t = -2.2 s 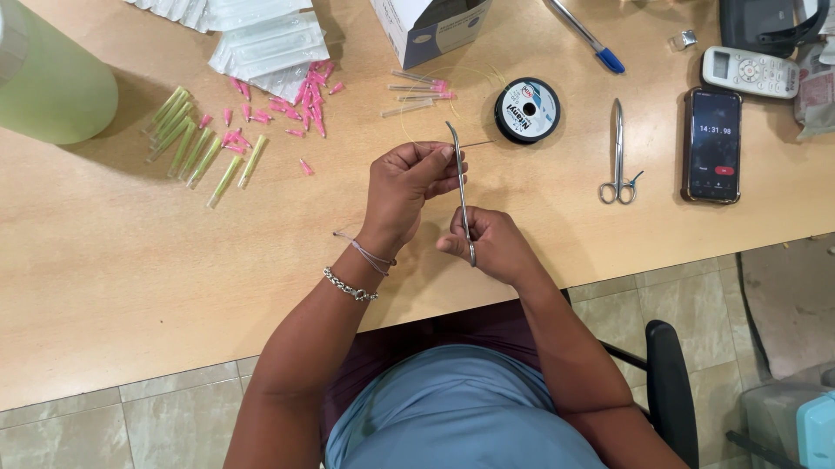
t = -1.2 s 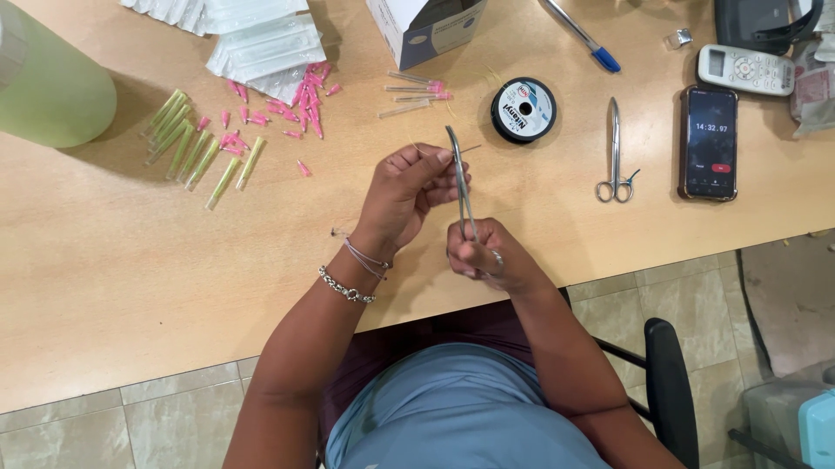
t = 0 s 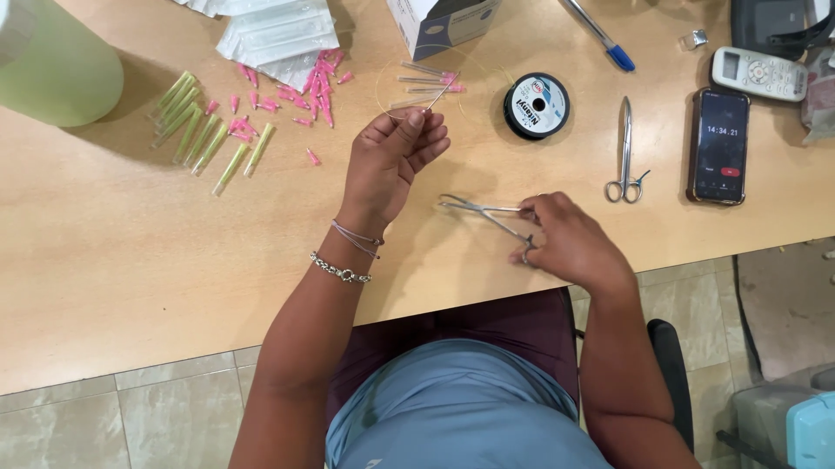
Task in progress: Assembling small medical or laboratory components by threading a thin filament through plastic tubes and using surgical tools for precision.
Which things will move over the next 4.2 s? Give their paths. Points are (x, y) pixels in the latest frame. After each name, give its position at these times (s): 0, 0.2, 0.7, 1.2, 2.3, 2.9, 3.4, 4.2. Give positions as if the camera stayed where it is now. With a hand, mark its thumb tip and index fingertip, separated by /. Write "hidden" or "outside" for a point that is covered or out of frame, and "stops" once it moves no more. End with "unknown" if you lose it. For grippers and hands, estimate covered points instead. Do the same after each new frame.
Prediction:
curved steel forceps: (488, 215) (495, 200) (488, 194) (488, 194) (488, 194) (488, 194) (498, 199) (463, 180)
thin metal needle: (438, 96) (455, 102) (484, 152) (507, 156) (488, 149) (475, 123) (481, 101) (486, 137)
thin yellow filament: (380, 89) (392, 98) (424, 117) (432, 118) (424, 126) (494, 76) (412, 109) hidden
left hand: (418, 115)/(427, 113) (426, 121)/(435, 119) (456, 151)/(463, 154) (470, 163)/(474, 163) (468, 156)/(470, 156) (454, 145)/(460, 133) (458, 146)/(462, 133) (475, 166)/(473, 153)
right hand: (516, 260)/(522, 210) (529, 240)/(526, 190) (476, 157)/(479, 147) (486, 157)/(487, 159) (493, 152)/(490, 142) (535, 229)/(532, 191) (530, 233)/(529, 193) (522, 280)/(448, 242)

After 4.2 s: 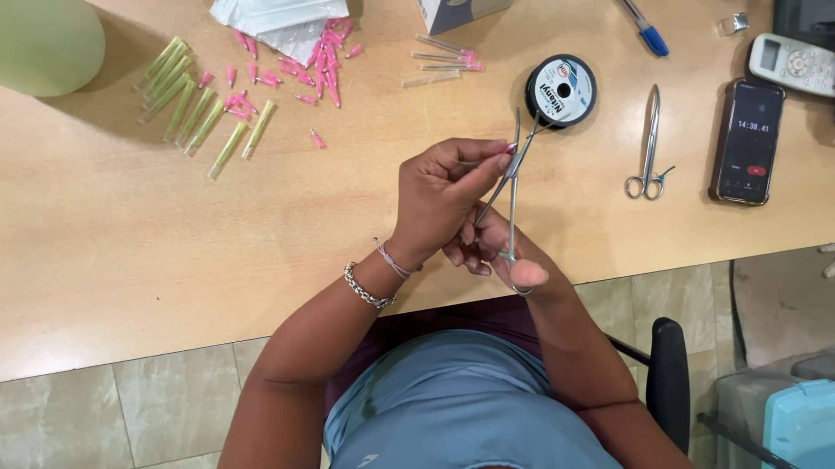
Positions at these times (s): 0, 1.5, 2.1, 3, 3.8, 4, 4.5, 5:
curved steel forceps: (509, 189) (517, 198) (518, 200) (517, 202) (521, 200) stops
thin metal needle: (517, 128) hidden hidden (540, 132) (534, 129) hidden hidden hidden
thin yellow filament: hidden (395, 101) (395, 123) (423, 125) (421, 125) (426, 132) (437, 138) (439, 136)
left hand: (503, 161)/(500, 144) (510, 180)/(513, 167) (510, 182)/(511, 168) (508, 181)/(512, 168) stops
right hand: (545, 283)/(463, 236) (536, 298)/(470, 249) (544, 300)/(473, 252) (529, 295)/(476, 254) (518, 281)/(484, 256) (534, 288)/(481, 253) (531, 291)/(479, 252) (522, 279)/(481, 253)

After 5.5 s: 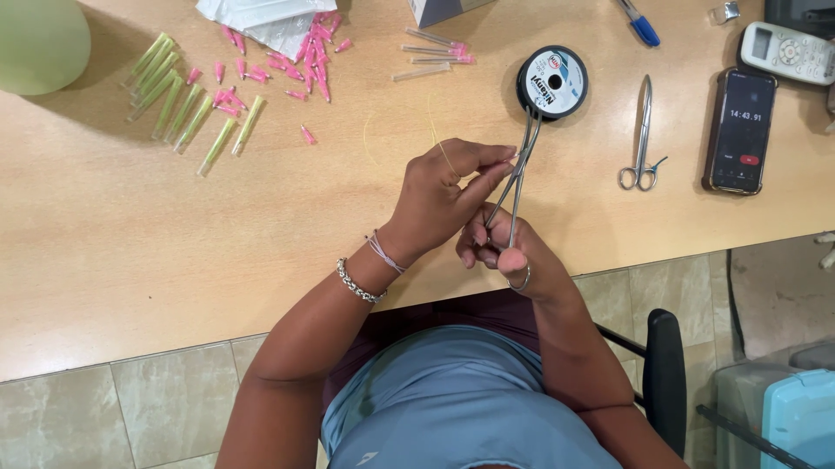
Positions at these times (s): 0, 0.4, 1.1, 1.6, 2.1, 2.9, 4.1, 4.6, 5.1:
curved steel forceps: (515, 188) (516, 189) (511, 191) (525, 196) (646, 156) (793, 168) hidden (450, 160) (618, 56)
thin metal needle: (528, 128) (529, 125) (531, 122) (529, 128) (548, 133) hidden hidden hidden hidden
thin yellow filament: (434, 129) (453, 129) (456, 132) (439, 121) (452, 141) (120, 38) hidden hidden (492, 159)
left hand: (506, 163)/(511, 146) (503, 168)/(511, 154) (503, 166)/(508, 162) (497, 162)/(505, 153) (506, 169)/(511, 166) (90, 56)/(91, 69) (484, 123)/(478, 126) (450, 124)/(447, 131) (448, 107)/(443, 104)
right hand: (516, 267)/(477, 240) (513, 274)/(472, 239) (504, 264)/(475, 247) (498, 279)/(479, 230) (524, 157)/(566, 167) (736, 131)/(759, 159) (473, 135)/(500, 115) (466, 127)/(487, 124) (505, 96)/(546, 80)

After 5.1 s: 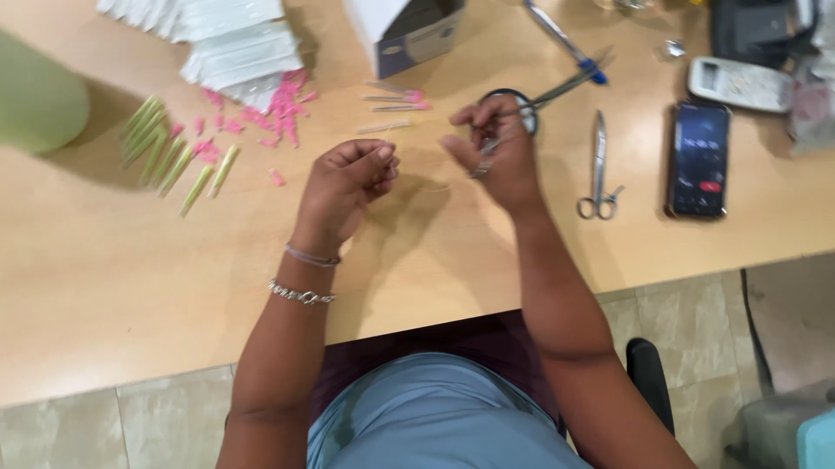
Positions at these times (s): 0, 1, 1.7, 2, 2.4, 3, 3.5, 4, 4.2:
curved steel forceps: (541, 100) (546, 101) (527, 115) (527, 119) (530, 120) (405, 223) (412, 173) stops
thin metal needle: hidden (402, 162) (424, 177) (426, 179) (427, 179) (346, 128) (394, 147) hidden hidden
thin yellow filament: (437, 195) hidden (401, 151) (402, 151) (402, 150) (371, 86) (358, 138) stops
left hand: (391, 150)/(390, 147) (399, 169)/(405, 154) (417, 186)/(422, 176) (421, 188)/(424, 179) (423, 189)/(426, 180) (349, 140)/(354, 131) (390, 158)/(387, 146) stops
right hand: (445, 138)/(480, 123) (465, 167)/(503, 155) (435, 169)/(473, 152) (432, 169)/(471, 154) (433, 166)/(473, 152) (449, 280)/(426, 261) (477, 223)/(409, 237) (478, 234)/(412, 240) (468, 241)/(409, 241)

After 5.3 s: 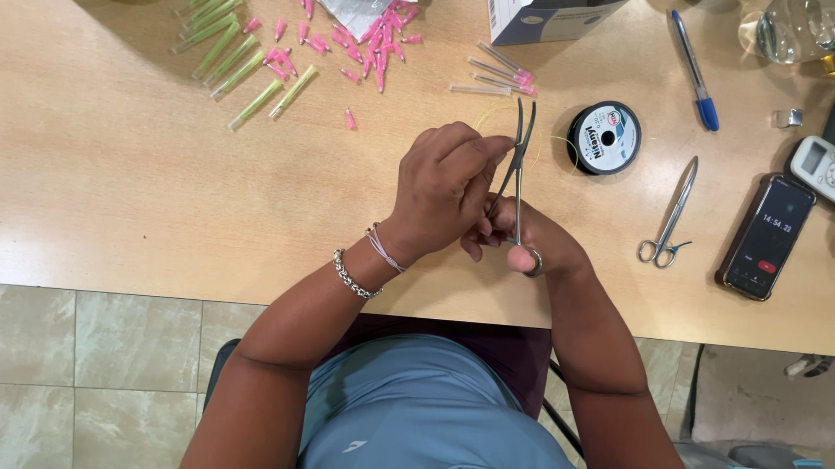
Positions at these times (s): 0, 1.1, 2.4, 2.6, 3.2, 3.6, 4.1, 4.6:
curved steel forceps: (514, 173) (516, 173) (515, 171) (514, 170) (609, 162) (661, 150) stops
thin yellow filament: (488, 115) (491, 115) (490, 116) (491, 117) (519, 127) (537, 134) (452, 117) (459, 111)
left hand: (497, 153)/(508, 145) (497, 154)/(511, 141) (495, 152)/(510, 140) (495, 152)/(511, 140) (489, 138)/(492, 130) (514, 182)/(521, 175) (517, 189)/(525, 181) (518, 189)/(526, 181)
right hand: (528, 272)/(489, 237) (545, 272)/(490, 238) (537, 270)/(492, 236) (522, 263)/(492, 235) (511, 216)/(539, 192) (540, 158)/(586, 159) (541, 161)/(586, 159) (544, 163)/(587, 162)

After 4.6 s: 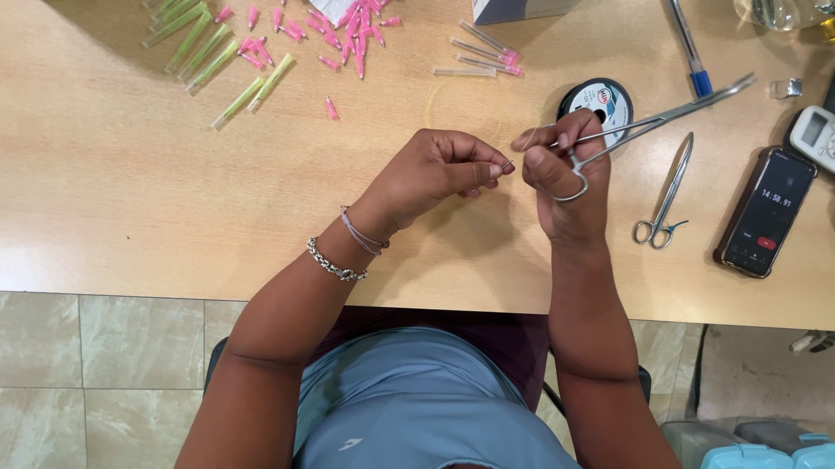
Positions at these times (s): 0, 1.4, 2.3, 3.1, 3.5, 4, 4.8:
curved steel forceps: (642, 126) (732, 207) (642, 260) (526, 240) (531, 243) (693, 204) (671, 202)
straight steel scissors: (671, 195) (681, 199) (618, 258) (511, 242) (515, 244) (684, 213) (665, 215)
thin metal needle: (508, 165) (511, 189) (500, 162) (515, 189) (516, 187) (513, 181) (525, 190)
thin yellow filament: (436, 94) (498, 117) hidden (454, 131) (460, 130) hidden hidden
left hand: (500, 173)/(508, 164) (517, 177)/(514, 146) (496, 147)/(493, 146) (507, 165)/(499, 166) (506, 164)/(498, 165) (506, 166)/(503, 167) (515, 175)/(509, 174)
right hand: (527, 145)/(571, 142) (660, 235)/(690, 243) (558, 290)/(566, 264) (463, 281)/(471, 276) (462, 279)/(473, 275) (622, 233)/(685, 254) (624, 255)/(703, 214)

